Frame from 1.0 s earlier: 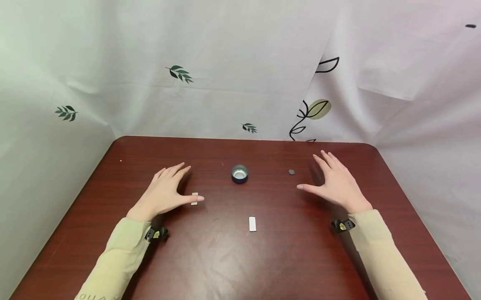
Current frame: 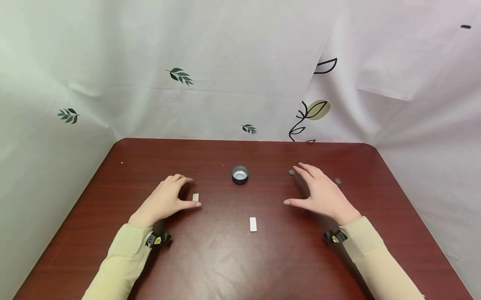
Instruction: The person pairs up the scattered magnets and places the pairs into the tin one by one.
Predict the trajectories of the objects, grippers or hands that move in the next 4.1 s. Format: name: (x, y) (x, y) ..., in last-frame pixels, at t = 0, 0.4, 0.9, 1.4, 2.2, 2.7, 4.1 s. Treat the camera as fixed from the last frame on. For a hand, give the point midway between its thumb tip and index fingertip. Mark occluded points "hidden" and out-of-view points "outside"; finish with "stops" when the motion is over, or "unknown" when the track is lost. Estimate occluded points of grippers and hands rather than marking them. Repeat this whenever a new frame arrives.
silver rectangular magnet: (195, 198) (195, 198) (195, 198) (196, 200) (199, 200) (203, 201) (221, 208)
left hand: (191, 195) (188, 195) (190, 199) (191, 201) (195, 201) (199, 202) (219, 210)
right hand: (288, 186) (277, 196) (266, 207) (256, 220) (250, 227) stops

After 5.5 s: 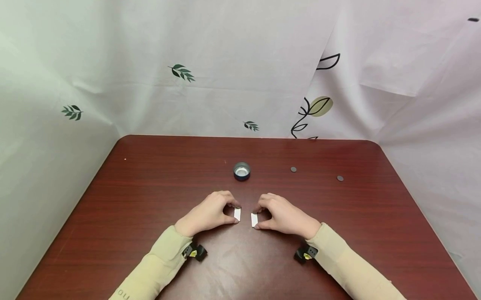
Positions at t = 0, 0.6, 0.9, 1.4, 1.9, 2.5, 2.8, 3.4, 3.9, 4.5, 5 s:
silver rectangular magnet: (238, 214) (241, 216) (248, 218) (248, 218) (248, 218) (247, 218) (247, 218) (247, 218) (248, 220) stops
left hand: (236, 216) (239, 219) (241, 220) (241, 217) (238, 192) (237, 172) (239, 171) (241, 173) (243, 177) stops

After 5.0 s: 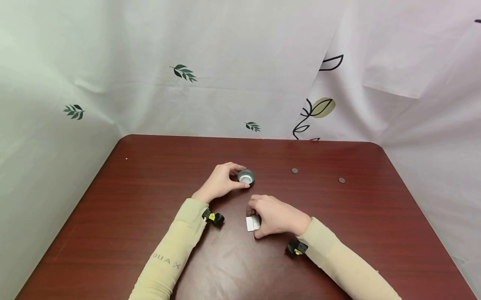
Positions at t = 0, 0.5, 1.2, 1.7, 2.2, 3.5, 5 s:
silver rectangular magnet: (250, 223) (249, 223) (250, 222) (252, 221) (256, 218) (264, 190) (256, 170)
silver rectangular magnet: (256, 223) (254, 221) (254, 221) (257, 220) (262, 217) (268, 191) (256, 172)
right hand: (250, 227) (248, 229) (248, 228) (251, 226) (255, 223) (262, 193) (253, 173)

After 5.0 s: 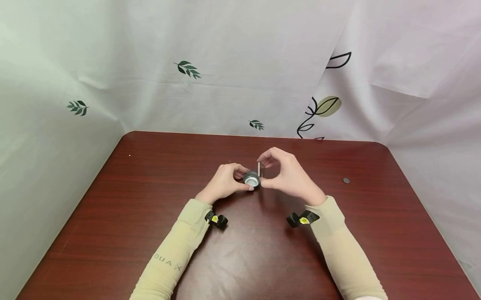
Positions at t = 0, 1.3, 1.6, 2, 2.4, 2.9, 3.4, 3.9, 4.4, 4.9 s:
silver rectangular magnet: (259, 169) (255, 172) (253, 173) (253, 175) (254, 177) (255, 178) (255, 179) (251, 181) stops
silver rectangular magnet: (260, 171) (256, 172) (254, 173) (254, 175) (254, 176) (256, 177) (257, 178) stops
right hand: (257, 172) (251, 173) (250, 175) (250, 177) (251, 179) (253, 178) (254, 176) (250, 179) (253, 175) (259, 172)

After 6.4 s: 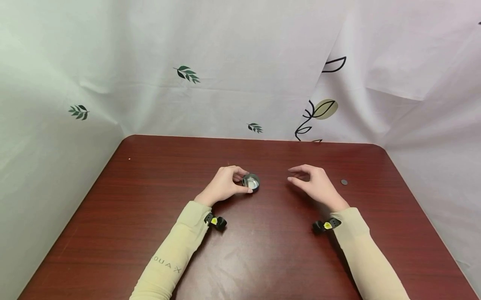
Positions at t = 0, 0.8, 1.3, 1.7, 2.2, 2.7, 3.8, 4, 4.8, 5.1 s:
left hand: (248, 184) (246, 184) (247, 185) (250, 182) (257, 178) (274, 180) (302, 163) (305, 159) (307, 173) (305, 175)
right hand: (287, 176) (302, 174) (319, 170) (329, 168) (335, 168) (340, 167) (340, 171) (341, 172) (341, 177) (341, 177)

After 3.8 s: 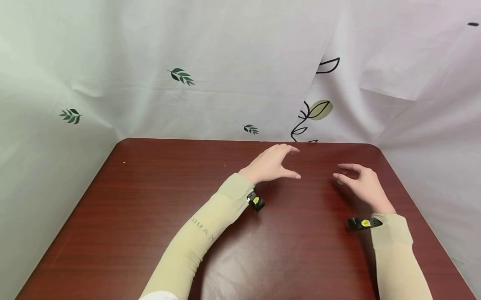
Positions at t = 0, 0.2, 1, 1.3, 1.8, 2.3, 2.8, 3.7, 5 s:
dark disc magnet: (293, 173) (293, 173) (293, 173) (293, 173) (295, 176) (297, 180) (298, 184) stops
dark disc magnet: (340, 182) (340, 182) hidden hidden (340, 181) (337, 183) (332, 184) (319, 187) (304, 187)
left hand: (298, 164) (301, 160) (303, 173) (301, 176) (297, 178) (299, 182) (300, 187) stops
right hand: (336, 171) (337, 172) (337, 177) (337, 177) (339, 182) (336, 186) (332, 188) (317, 189) (304, 189)

